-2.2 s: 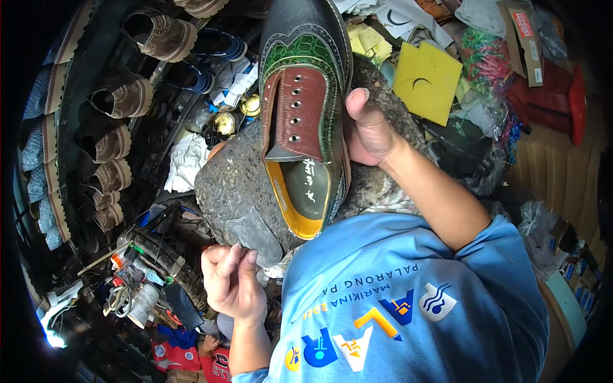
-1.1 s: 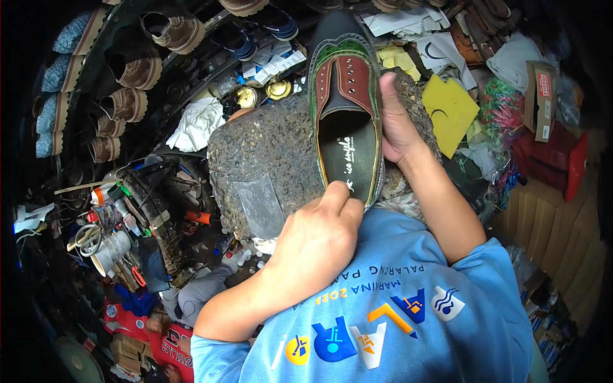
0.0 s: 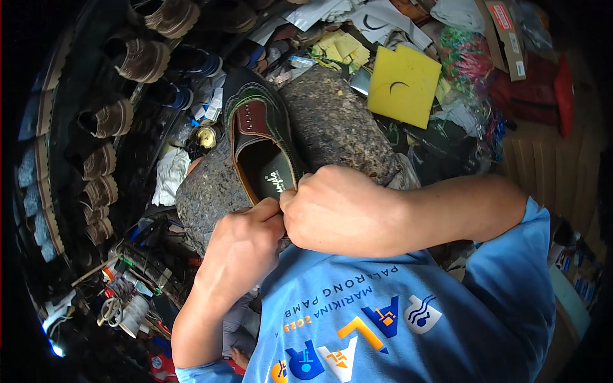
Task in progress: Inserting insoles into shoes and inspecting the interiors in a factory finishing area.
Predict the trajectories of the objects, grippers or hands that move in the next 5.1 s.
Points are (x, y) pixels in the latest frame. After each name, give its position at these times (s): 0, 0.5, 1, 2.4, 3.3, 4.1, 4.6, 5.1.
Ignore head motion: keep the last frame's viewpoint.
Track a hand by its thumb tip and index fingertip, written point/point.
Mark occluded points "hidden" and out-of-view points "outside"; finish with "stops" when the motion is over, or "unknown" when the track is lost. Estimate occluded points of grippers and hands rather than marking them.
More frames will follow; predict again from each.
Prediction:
black, green and brown leather brogue shoe: (262, 139) (261, 143) (266, 147) (301, 122) (287, 148) (229, 169) (224, 188) (278, 161)
dark leather insole: (222, 246) (222, 246) (222, 246) (222, 246) (222, 246) hidden hidden (242, 242)
left hand: (272, 235)/(275, 232) (269, 241)/(280, 232) (304, 253)/(295, 233) (251, 261)/(243, 260) (238, 261)/(228, 261) (274, 210)/(273, 205) (238, 257)/(244, 223) (246, 278)/(243, 248)
right hand: (322, 225)/(320, 215) (316, 219)/(315, 214) (305, 141)/(315, 108) (352, 71)/(266, 101) (286, 111)/(235, 151) (237, 157)/(214, 169) (219, 144)/(201, 176) (297, 130)/(313, 133)

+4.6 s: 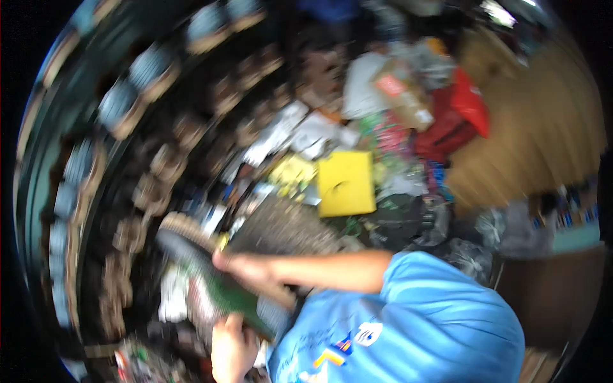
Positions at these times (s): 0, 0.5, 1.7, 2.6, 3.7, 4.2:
black, green and brown leather brogue shoe: (222, 285) (257, 265) (218, 273) (218, 273) (245, 276) (251, 274)
dark leather insole: hidden (246, 335) (255, 293) (164, 315) (287, 267) (292, 267)
left hand: (240, 335)/(241, 311) (254, 364)/(246, 339) (271, 325)/(243, 310) (172, 339)/(163, 302) (272, 291)/(276, 290) (280, 293)/(280, 286)
right hand: (215, 254)/(205, 279) (264, 241)/(277, 241) (269, 272)/(234, 281) (324, 267)/(298, 215) (310, 274)/(299, 250) (313, 277)/(301, 251)

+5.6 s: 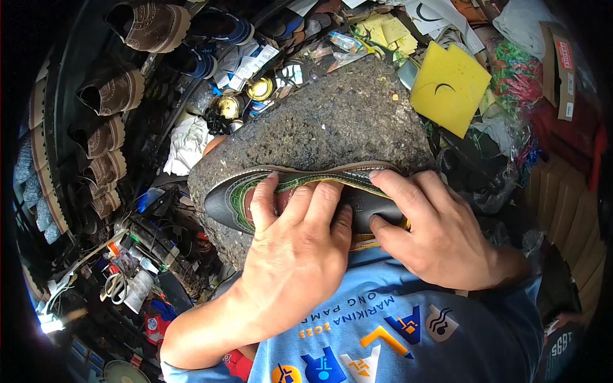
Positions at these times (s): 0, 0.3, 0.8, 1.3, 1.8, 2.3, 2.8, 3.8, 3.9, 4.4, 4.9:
black, green and brown leather brogue shoe: (305, 190) (307, 209) (305, 206) (292, 152) (288, 173) stops
dark leather insole: (362, 209) (338, 226) (346, 214) (347, 197) hidden hidden hidden hidden hidden hidden hidden
clear jar with dark lid: hidden hidden hidden hidden (249, 187) (267, 163) (228, 235) hidden hidden (562, 314) (558, 307)
left hand: (333, 240)/(339, 215) (254, 293)/(253, 277) (369, 273)/(375, 239) (345, 267)/(357, 240) (251, 217)/(243, 213) (280, 163)/(253, 160) (246, 239)/(209, 230) unknown
right hand: (391, 238)/(398, 227) (393, 251)/(395, 237) (406, 244)/(408, 230) (391, 246)/(384, 240) (373, 267)/(358, 240) (437, 271)/(462, 238) (246, 316)/(208, 314) unknown

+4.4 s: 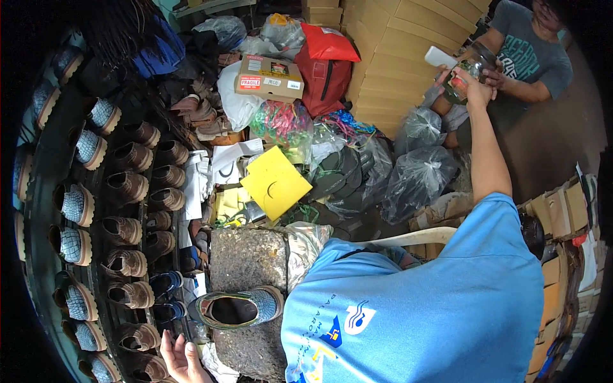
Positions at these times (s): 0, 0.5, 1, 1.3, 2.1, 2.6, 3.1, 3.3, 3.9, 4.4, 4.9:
black, green and brown leather brogue shoe: (238, 308) (238, 308) (238, 306) (237, 303) (226, 264) (225, 269) (224, 270) (221, 266) (217, 260) (216, 256) (226, 252)
dark leather insole: hidden hidden (246, 307) (253, 315) (247, 294) (252, 301) (241, 303) (244, 298) (214, 293) (233, 287) (251, 281)
left hand: (186, 344)/(162, 333) (178, 355)/(173, 349) (290, 306)/(268, 305) (293, 323)/(280, 322) (291, 310)/(260, 308) (288, 318)/(265, 314) (285, 316)/(250, 310) (290, 314)/(256, 309) (257, 285)/(226, 287) (260, 277)/(223, 278) (287, 328)/(250, 312)
right hand: (455, 69)/(470, 69) (466, 72)/(470, 72) (356, 173)/(346, 170) (270, 221)/(256, 211) (212, 237)/(199, 273) (207, 245)/(198, 277) (203, 251)/(196, 280) (199, 247)/(193, 274) (198, 241)/(196, 276) (198, 241)/(199, 275) (208, 230)/(205, 274)

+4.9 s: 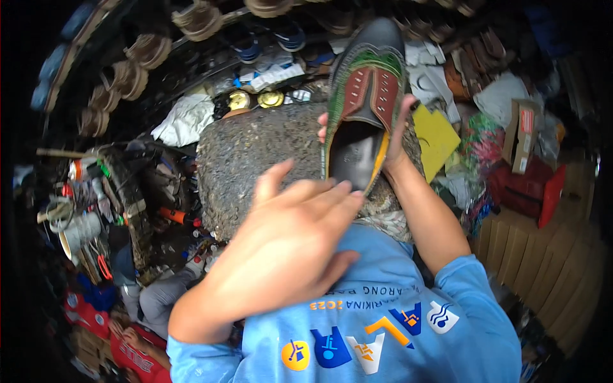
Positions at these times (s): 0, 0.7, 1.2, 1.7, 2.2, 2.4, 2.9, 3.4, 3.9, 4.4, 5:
black, green and brown leather brogue shoe: (364, 107) (368, 113) (368, 113) (367, 112) (369, 101) (364, 102) (359, 95) (352, 117) (354, 114) (350, 117) (326, 123)
dark leather insole: (354, 158) (363, 170) (360, 161) (358, 153) (373, 140) (371, 142) (353, 156) (336, 169) (337, 165) (344, 169) (331, 159)
left hand: (345, 257)/(351, 194) (343, 230)/(351, 151) (333, 234)/(359, 181) (331, 212)/(356, 176) (361, 209)/(360, 161) (391, 205)/(362, 142) (397, 173)/(357, 131) (301, 239)/(319, 190) (324, 233)/(333, 196) (319, 236)/(328, 174) (344, 221)/(344, 214)
right hand: (419, 96)/(339, 87) (424, 102)/(341, 85) (425, 100)/(337, 96) (424, 97)/(336, 94) (422, 93)/(345, 82) (414, 87)/(337, 82) (409, 85)/(335, 80) (412, 94)/(340, 76) (409, 95)/(344, 79) (412, 93)/(333, 81) (349, 184)/(345, 174)

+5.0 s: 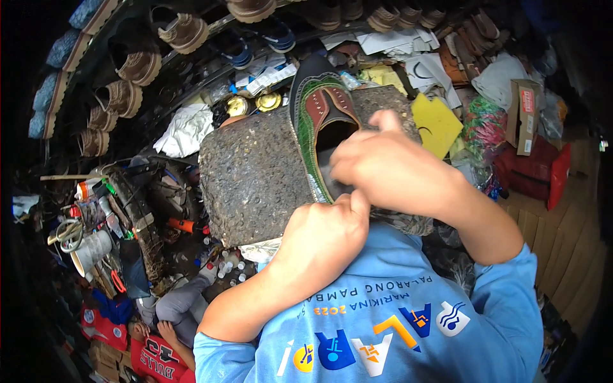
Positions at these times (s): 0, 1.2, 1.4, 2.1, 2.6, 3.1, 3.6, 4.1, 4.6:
black, green and brown leather brogue shoe: (324, 123) (339, 117) (351, 107) (345, 102) (341, 100) (338, 104) (342, 103) (338, 103) (338, 113)
dark leather insole: (331, 158) (333, 161) (342, 163) (344, 133) (336, 130) (331, 135) (335, 139) (328, 136) (340, 168)
left hand: (348, 219)/(348, 212) (325, 217)/(335, 193) (351, 230)/(348, 189) (376, 217)/(351, 155) (378, 203)/(355, 147) (382, 189)/(342, 151) (387, 185)/(350, 147) (370, 201)/(341, 147) (357, 244)/(348, 187)
right hand: (351, 181)/(346, 172) (389, 99)/(326, 93) (412, 105)/(331, 86) (405, 104)/(320, 97) (400, 103)/(315, 94) (395, 106)/(310, 97) (405, 111)/(313, 95) (400, 108)/(315, 93) (392, 111)/(317, 96)

